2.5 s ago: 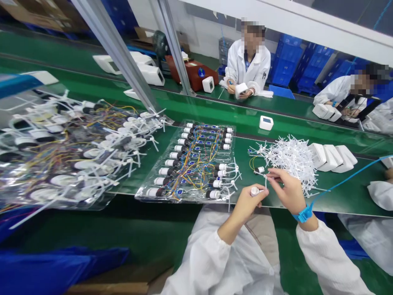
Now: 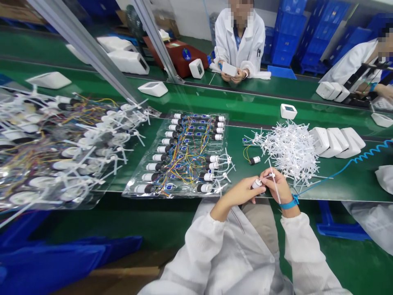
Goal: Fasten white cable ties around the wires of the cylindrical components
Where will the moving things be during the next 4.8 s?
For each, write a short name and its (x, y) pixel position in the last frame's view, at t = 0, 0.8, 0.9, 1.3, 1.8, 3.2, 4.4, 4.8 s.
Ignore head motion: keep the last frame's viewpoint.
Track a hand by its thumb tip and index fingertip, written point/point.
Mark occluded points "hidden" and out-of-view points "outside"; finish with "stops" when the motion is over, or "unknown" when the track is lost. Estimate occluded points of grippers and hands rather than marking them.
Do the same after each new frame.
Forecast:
white cable tie: (273, 176) (273, 178) (274, 178) (274, 181) (275, 180) (276, 183) (274, 187) (264, 168)
left hand: (268, 189)/(263, 191) (263, 191)/(261, 195) (262, 191)/(261, 195) (262, 192)/(259, 196) (264, 194)/(263, 196) (265, 195)/(261, 200) (268, 197)/(262, 202) (268, 185)/(261, 186)
right hand: (261, 180)/(264, 178) (260, 183)/(263, 177) (260, 183)/(263, 177) (261, 185)/(263, 182) (263, 187)/(263, 185) (265, 187)/(264, 187) (264, 191)/(264, 191) (269, 180)/(265, 178)

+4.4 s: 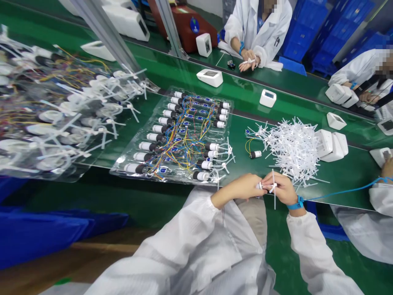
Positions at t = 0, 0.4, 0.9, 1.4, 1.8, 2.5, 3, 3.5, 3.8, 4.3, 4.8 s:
white and black cylindrical component with wires: (259, 186) (254, 175) (253, 176) (250, 175) stops
white cable tie: (274, 185) (266, 164) (260, 162) (258, 162) (258, 160) (259, 161) (258, 161) (260, 163) (259, 164) stops
left hand: (266, 194)/(259, 198) (268, 183)/(260, 182) (266, 186)/(260, 182) (264, 181)/(259, 180) (262, 177)/(256, 177) (264, 177)/(258, 178) (266, 177)/(259, 177) (266, 178)/(259, 178) (264, 178)/(258, 178) (262, 179)/(257, 178) (260, 179)/(256, 179)
right hand: (263, 187)/(262, 188) (270, 177)/(265, 175) (273, 172)/(265, 174) (262, 180)/(259, 175) (266, 176)/(266, 176) (266, 175)/(266, 175) (264, 176)/(266, 173) (263, 177)/(265, 175) (262, 177)/(264, 176) (263, 178)/(262, 177) (260, 179)/(260, 180)

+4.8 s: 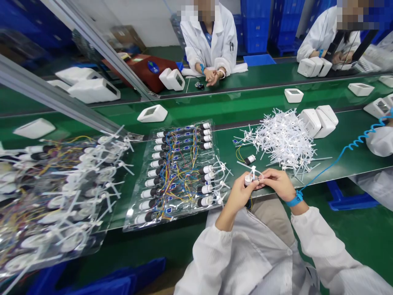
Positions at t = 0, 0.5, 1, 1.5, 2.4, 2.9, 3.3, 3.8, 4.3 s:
white and black cylindrical component with wires: (248, 180) (249, 182) (249, 183) (250, 181) (249, 182) (255, 183) (253, 181) (201, 149) (201, 156)
white cable tie: (254, 169) (253, 169) (255, 173) (253, 167) (256, 172) (260, 171) (276, 171) (217, 146) (215, 151)
left hand: (260, 180)/(257, 181) (260, 182)/(257, 181) (261, 184)/(257, 185) (263, 182)/(259, 185) (264, 183)/(260, 184) (267, 184)/(263, 182) (263, 181)/(266, 178) (206, 154)/(206, 153) (204, 162)/(208, 155)
right hand: (259, 181)/(260, 181) (261, 182)/(260, 180) (260, 185)/(262, 188) (262, 182)/(262, 180) (261, 184)/(263, 186) (265, 182)/(265, 181) (272, 176)/(267, 172) (270, 170)/(263, 170) (270, 170)/(263, 170)

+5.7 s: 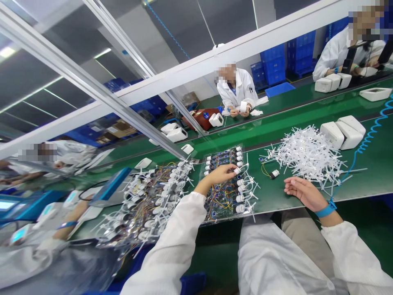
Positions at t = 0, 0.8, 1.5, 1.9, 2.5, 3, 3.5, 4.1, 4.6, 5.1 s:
left hand: (236, 174)/(238, 171) (239, 177)/(239, 174) (231, 174)/(236, 174) (232, 174)/(240, 167) (264, 244)/(267, 233) (261, 244)/(259, 227) (234, 170)/(235, 164) (239, 173)/(241, 174) (236, 174)/(240, 173) (236, 175)/(241, 172)
right hand: (291, 181)/(285, 181) (292, 181)/(285, 182) (292, 181)/(286, 182) (286, 185)/(281, 182) (268, 177)/(267, 168) (271, 179)/(268, 181) stops

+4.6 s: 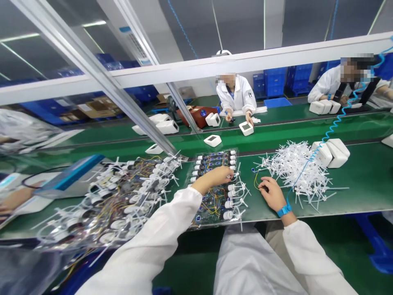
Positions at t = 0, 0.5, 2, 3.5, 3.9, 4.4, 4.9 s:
white and black cylindrical component with wires: (265, 188) (265, 189) (288, 230) (266, 251) (264, 251) (266, 236) (266, 198)
white cable tie: hidden hidden hidden hidden (267, 166) (269, 181) (274, 191)
left hand: (228, 179)/(232, 179) (228, 180)/(233, 177) (261, 215)/(272, 222) (264, 252)/(268, 244) (265, 256)/(268, 247) (266, 236)/(270, 229) (271, 198)/(268, 194)
right hand: (262, 189)/(258, 188) (262, 189)/(258, 188) (293, 243)/(285, 254) (270, 171)/(269, 167) (270, 169)/(269, 169) (268, 181)/(266, 179) (273, 191)/(273, 190)

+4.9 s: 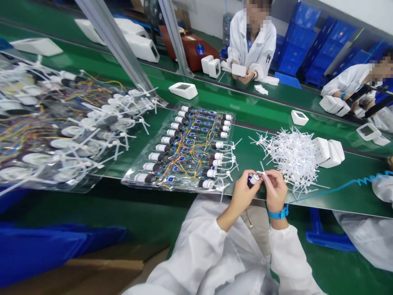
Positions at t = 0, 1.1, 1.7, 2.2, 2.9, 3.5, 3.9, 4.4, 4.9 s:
white and black cylindrical component with wires: (254, 179) (255, 181) (256, 183) (255, 183) (256, 184) (257, 185) stops
white cable tie: (265, 175) (274, 175) (272, 175) (270, 174) (270, 174) (270, 175) (271, 177) (270, 175) (271, 182)
left hand: (260, 181)/(257, 176) (261, 185)/(258, 179) (261, 184)/(259, 180) (261, 186)/(258, 181) (263, 188)/(257, 184) (264, 188)/(257, 184) stops
right hand: (265, 175)/(264, 174) (264, 178)/(262, 177) (262, 181)/(263, 180) (260, 182)/(261, 182) (260, 182)/(261, 183) (260, 182)/(261, 183) (260, 184)/(261, 184) (262, 180)/(261, 181) (262, 185)/(262, 185)

